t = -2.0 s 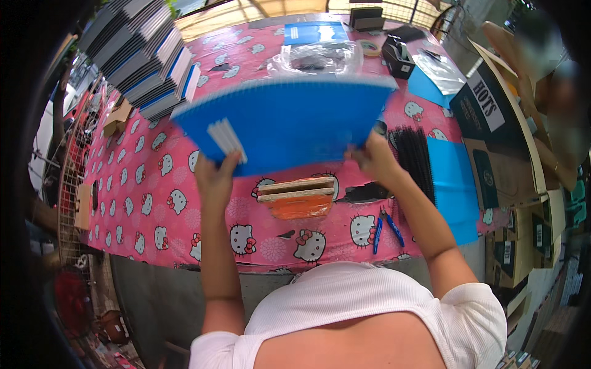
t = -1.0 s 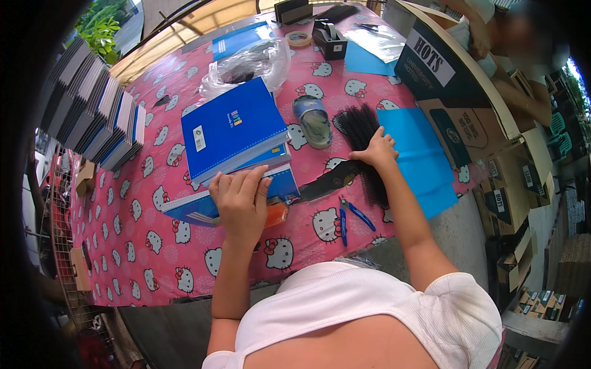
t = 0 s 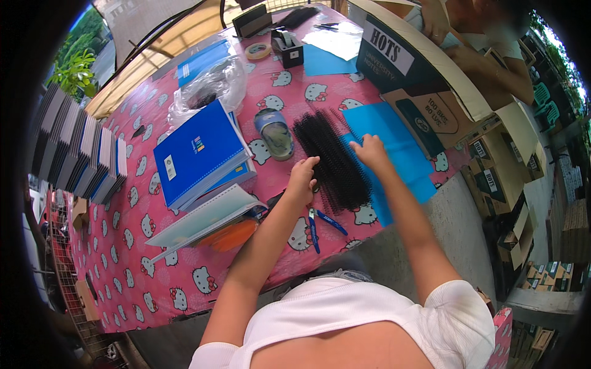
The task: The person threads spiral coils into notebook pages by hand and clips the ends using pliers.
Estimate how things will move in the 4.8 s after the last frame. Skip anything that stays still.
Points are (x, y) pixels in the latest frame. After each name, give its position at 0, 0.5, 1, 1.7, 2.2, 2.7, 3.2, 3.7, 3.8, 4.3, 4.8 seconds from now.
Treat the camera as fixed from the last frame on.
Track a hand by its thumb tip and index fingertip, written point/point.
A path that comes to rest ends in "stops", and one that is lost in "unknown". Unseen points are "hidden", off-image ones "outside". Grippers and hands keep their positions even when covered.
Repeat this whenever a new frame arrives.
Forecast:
light blue notebook: (205, 221) (205, 221) (205, 221) (205, 221) (196, 232) (196, 234) (197, 229) stops
bundle of black spiral coils: (332, 161) (319, 173) (329, 160) (387, 164) (371, 180) (331, 193) stops
left hand: (316, 157)/(312, 158) (313, 158)/(312, 164) (326, 147)/(331, 149) (380, 205)/(372, 187) (201, 236)/(188, 220) (204, 230)/(197, 222) (208, 222)/(202, 220) (206, 220)/(201, 219) stops
right hand: (352, 140)/(363, 137) (318, 150)/(334, 158) (330, 149)/(337, 147) (349, 163)/(356, 152) (335, 156)/(336, 148) (235, 216)/(226, 203) (351, 132)/(344, 131) (312, 136)/(325, 118) (303, 137)/(313, 116) (340, 192)/(347, 187) (361, 175)/(361, 173)

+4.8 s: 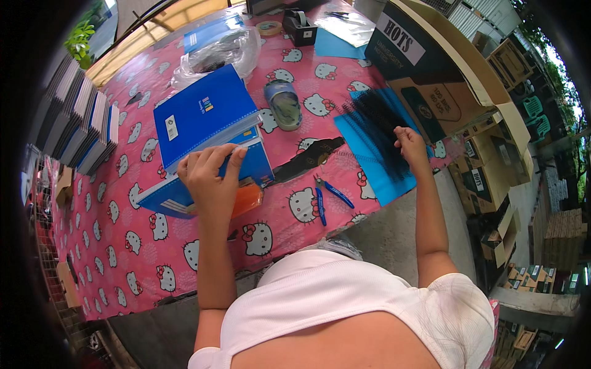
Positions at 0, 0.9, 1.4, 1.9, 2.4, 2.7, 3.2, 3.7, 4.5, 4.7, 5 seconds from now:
light blue notebook: (205, 184) (194, 187) (186, 186) (191, 191) (194, 200) (193, 203) (199, 222) (199, 214) (198, 210) (207, 221) (208, 227)
blue and gray slipper: (283, 104) (283, 104) (283, 104) (283, 104) (283, 104) (283, 104) (283, 106) (299, 136) (248, 157) (240, 168) (228, 152)
black spiral coil: hidden (346, 119) (297, 138) (294, 137) (288, 157) (295, 159) (297, 218) (291, 208) (280, 201) (276, 212) (251, 226)
orange-wrapped wooden notebook holder: (245, 198) (245, 198) (245, 198) (245, 198) (245, 198) (245, 198) (237, 209) (236, 214) (233, 221) (237, 227) (234, 235)
left hand: (243, 149)/(233, 148) (236, 152)/(226, 152) (228, 157)/(220, 156) (237, 160)/(226, 159) (241, 172)/(230, 166) (239, 176)/(229, 169) (248, 228)/(241, 216) (241, 218)/(229, 210) (203, 222)/(188, 212) (199, 230)/(183, 219) (184, 235)/(167, 223)
right hand: (396, 132)/(394, 132) (339, 136)/(343, 125) (272, 143)/(261, 129) (268, 147)/(256, 137) (258, 162)/(256, 146) (256, 167)/(256, 156) (273, 117)/(285, 108) (288, 164)/(276, 140) (258, 179)/(237, 155) (248, 179)/(230, 166) (209, 208)/(192, 184)

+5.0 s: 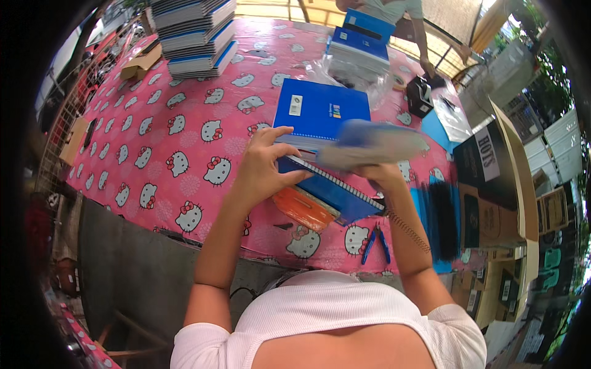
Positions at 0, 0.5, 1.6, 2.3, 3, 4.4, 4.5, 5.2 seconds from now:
light blue notebook: (321, 184) (320, 186) (307, 144) (318, 159) (220, 180) stops
dark blue notebook: (322, 111) (322, 111) (322, 111) (322, 111) (322, 111) (334, 111) (335, 108) (347, 181)
blue and gray slipper: (372, 145) (308, 145) (403, 158) stops
blue-handled pliers: (377, 242) (377, 242) (385, 238) (365, 231) (415, 231) stops
black spiral coil: (377, 204) (346, 193) (363, 153) (368, 168) (190, 173) stops
orange-wrapped wooden notebook holder: (304, 208) (308, 206) (321, 207) stops
left hand: (305, 174)/(297, 155) (278, 159)/(266, 134) (352, 197)/(357, 189) (351, 201)/(349, 199) (205, 191)/(183, 187) (326, 205)/(315, 164) (312, 169)/(284, 129) (342, 160)/(334, 139)
right hand: (349, 171)/(347, 145) (318, 158)/(313, 133) (382, 240)/(390, 225) (378, 227)/(364, 225) (295, 132)/(286, 120) (301, 112)/(284, 94) (306, 127)/(286, 105) (385, 206)/(390, 198)

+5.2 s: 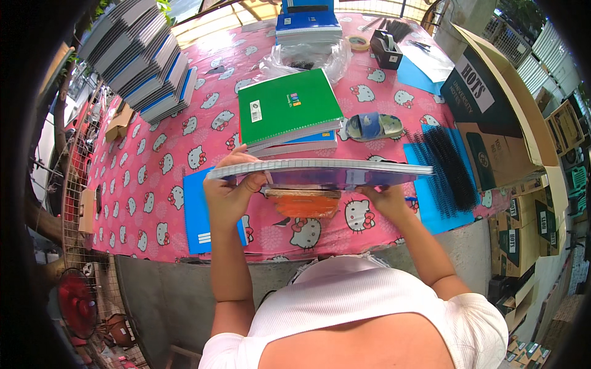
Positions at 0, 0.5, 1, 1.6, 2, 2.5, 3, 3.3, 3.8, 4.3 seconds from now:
dark blue notebook: (321, 173) (306, 173) (334, 159) (325, 167) (321, 174) (314, 173) (314, 178) (306, 176) (303, 187) (293, 199)
blue and gray slipper: (374, 126) (374, 126) (374, 126) (374, 126) (374, 126) (374, 126) (379, 127) (393, 149) (390, 141) (335, 162)
black spiral coil: hidden hidden (431, 145) (425, 166) (422, 172) (426, 175) (419, 183) (405, 175) (392, 180) (355, 194)
orange-wrapped wooden notebook holder: (303, 202) (303, 202) (303, 202) (303, 202) (303, 202) (303, 202) (331, 192) (327, 208) (327, 211) (310, 216)
left hand: (264, 172)/(252, 157) (279, 183)/(232, 164) (369, 159)/(366, 142) (378, 166)/(370, 158) (375, 171)/(366, 163) (364, 175)/(359, 164) (354, 180)/(348, 165) (345, 181)/(338, 171) (331, 187)/(322, 177) (293, 202)/(278, 192)
right hand: (357, 189)/(359, 179) (343, 195)/(358, 172) (426, 135)/(429, 134) (405, 163)/(407, 151) (401, 174)/(400, 162) (385, 173)/(390, 162) (391, 136)/(392, 122) (387, 148)/(383, 128) (373, 167)/(366, 155) (337, 184)/(322, 165)

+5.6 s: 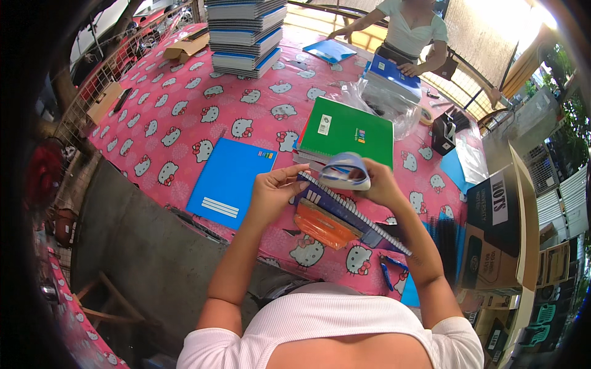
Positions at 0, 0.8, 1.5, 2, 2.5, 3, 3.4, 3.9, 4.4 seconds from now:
dark blue notebook: (351, 214) (392, 205) (426, 197) (423, 200) (222, 156) (232, 178) (243, 170) stops
green notebook: (349, 135) (349, 135) (349, 135) (349, 135) (349, 135) (351, 133) (341, 142) (363, 190) (327, 187)
blue and gray slipper: (345, 173) (419, 181) stops
blue-handled pliers: (390, 268) (394, 256) (412, 224) (412, 233) (403, 251) stops
black spiral coil: (356, 213) (405, 187) (435, 186) (431, 190) (241, 172) (265, 185) (273, 183) (284, 181) (284, 181)
orange-wrapped wooden notebook holder: (327, 223) (338, 215) stops
left hand: (306, 188)/(306, 169) (374, 176)/(366, 166) (418, 191)/(420, 187) (410, 194)/(415, 191) (124, 105)/(123, 105) (267, 160)/(247, 140) (319, 142)/(323, 121) (365, 187)/(357, 178) (334, 186)/(301, 148)
right hand: (358, 188)/(358, 165) (399, 265)/(415, 244) (418, 240)/(437, 215) (428, 232)/(414, 228) (392, 223)/(400, 211) (312, 137)/(301, 127) (337, 162)/(334, 124) (396, 206)/(403, 193) (380, 219)/(389, 204)

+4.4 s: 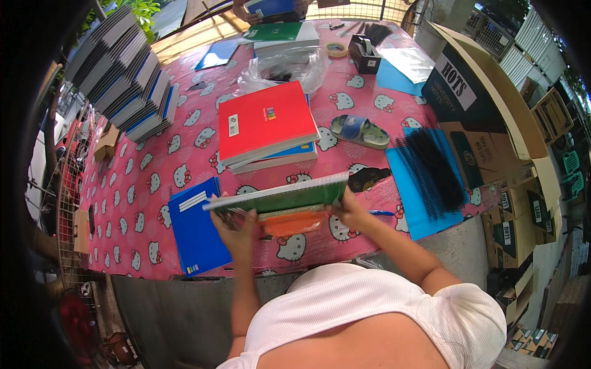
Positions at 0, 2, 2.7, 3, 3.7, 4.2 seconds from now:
green notebook: (279, 196) (272, 195) (276, 202) (273, 212) (274, 213) (287, 212)
blue and gray slipper: (360, 132) (360, 132) (361, 129) (365, 121) (335, 182) (392, 168)
black spiral coil: hidden (385, 186) (385, 199) (369, 212) (355, 215) (361, 209)
orange-wrapped wooden notebook holder: (291, 220) (269, 218) (258, 211) (272, 219) (304, 237) hidden
left hand: (254, 212)/(211, 198) (339, 193)/(333, 186) (330, 212)/(326, 200) (324, 216)/(310, 209) (298, 220)/(281, 212) (303, 221)/(289, 213)
right hand: (328, 205)/(325, 188) (363, 195)/(358, 184) (366, 139)/(373, 124) (362, 147)/(362, 133) (339, 198)/(331, 179) (350, 197)/(339, 174)

